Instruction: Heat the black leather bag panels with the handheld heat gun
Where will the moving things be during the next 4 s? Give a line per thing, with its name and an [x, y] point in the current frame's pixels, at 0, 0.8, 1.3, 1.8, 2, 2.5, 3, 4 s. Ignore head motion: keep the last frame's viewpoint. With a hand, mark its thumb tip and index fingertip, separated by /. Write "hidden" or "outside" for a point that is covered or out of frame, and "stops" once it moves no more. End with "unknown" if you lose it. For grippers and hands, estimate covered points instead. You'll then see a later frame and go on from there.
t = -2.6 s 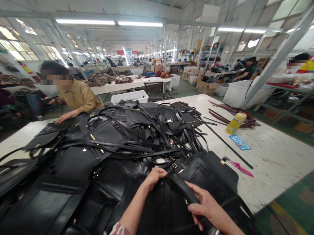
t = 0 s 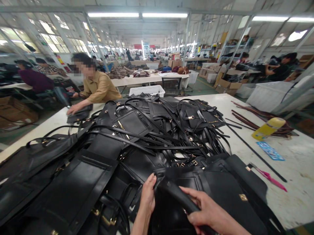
black heat gun with gray hose: [181, 198] [173, 179] [230, 188] [203, 189] [190, 229] [192, 216] outside [248, 222]
black leather bag panel with gold zipper: hidden [197, 187] [200, 191] [203, 195] [204, 196] [208, 192] [208, 197] [198, 190]
right hand: [193, 223]/[178, 188] [178, 194]/[174, 168] [232, 196]/[222, 175] [211, 206]/[199, 179] outside/[182, 220] outside/[184, 200] outside/[178, 219] outside/[231, 200]

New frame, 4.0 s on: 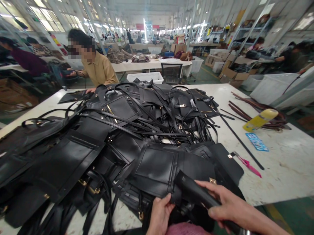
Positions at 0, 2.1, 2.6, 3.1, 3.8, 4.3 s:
black heat gun with gray hose: [202, 196] [202, 153] [207, 167] [200, 170] [186, 175] [190, 181]
black leather bag panel with gold zipper: [172, 171] hidden [172, 174] [168, 172] [166, 178] [170, 185]
right hand: [211, 213]/[194, 180] [201, 156]/[197, 144] [209, 177]/[205, 158] unknown

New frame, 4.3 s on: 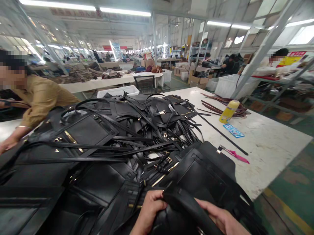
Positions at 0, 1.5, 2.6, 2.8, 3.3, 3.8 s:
black heat gun with gray hose: [191, 209] outside outside outside outside [169, 211]
black leather bag panel with gold zipper: [169, 222] outside outside outside outside outside
left hand: [166, 207]/[169, 205] [147, 211]/[148, 204] outside outside outside outside
right hand: outside/[188, 202] outside outside outside outside [163, 218]/[159, 193]

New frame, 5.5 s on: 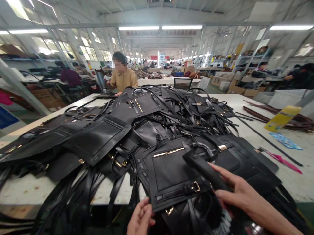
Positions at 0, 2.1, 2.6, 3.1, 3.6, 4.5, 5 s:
black heat gun with gray hose: [210, 176] [168, 204] [189, 200] [180, 192] [171, 184] [167, 174] [202, 157]
black leather bag panel with gold zipper: [182, 175] [183, 171] [183, 171] [186, 174] [190, 174] [195, 172] [196, 177]
left hand: [150, 206]/[148, 198] [163, 212]/[160, 204] [150, 177]/[149, 172] [157, 177]/[156, 164] [157, 178]/[155, 166] [161, 184]/[158, 174] unknown
right hand: [215, 195]/[208, 165] outside/[165, 194] [201, 230]/[190, 193] unknown

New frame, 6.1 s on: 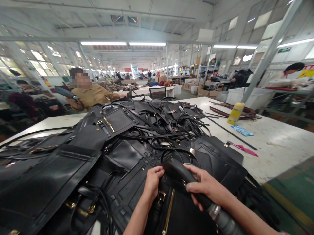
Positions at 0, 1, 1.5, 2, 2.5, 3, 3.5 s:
black heat gun with gray hose: [186, 178] [184, 186] [206, 188] [229, 190] [207, 196] [229, 200] [200, 175]
black leather bag panel with gold zipper: [179, 210] [176, 204] [117, 178] [73, 167] stops
black leather bag panel with gold zipper: hidden hidden [172, 197] [172, 197] [159, 193] [154, 184] [153, 184]
left hand: [167, 172]/[169, 170] [170, 181]/[172, 180] [106, 138]/[105, 139] unknown
right hand: [188, 187]/[183, 165] [190, 207]/[182, 178] unknown

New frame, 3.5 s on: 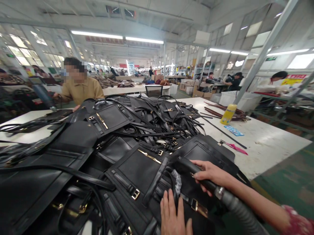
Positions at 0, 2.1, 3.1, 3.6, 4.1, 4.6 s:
black heat gun with gray hose: [196, 172] [165, 213] [211, 210] [211, 220] [210, 230] [204, 217]
black leather bag panel with gold zipper: [150, 181] [144, 192] [159, 199] [157, 195] [160, 195] [160, 196]
left hand: [188, 216]/[182, 197] [194, 215]/[190, 192] outside/[183, 228] [173, 225]/[177, 224] [175, 234]/[182, 227] outside/[198, 229]
right hand: [195, 177]/[187, 159] outside/[161, 198] outside/[210, 200] unknown

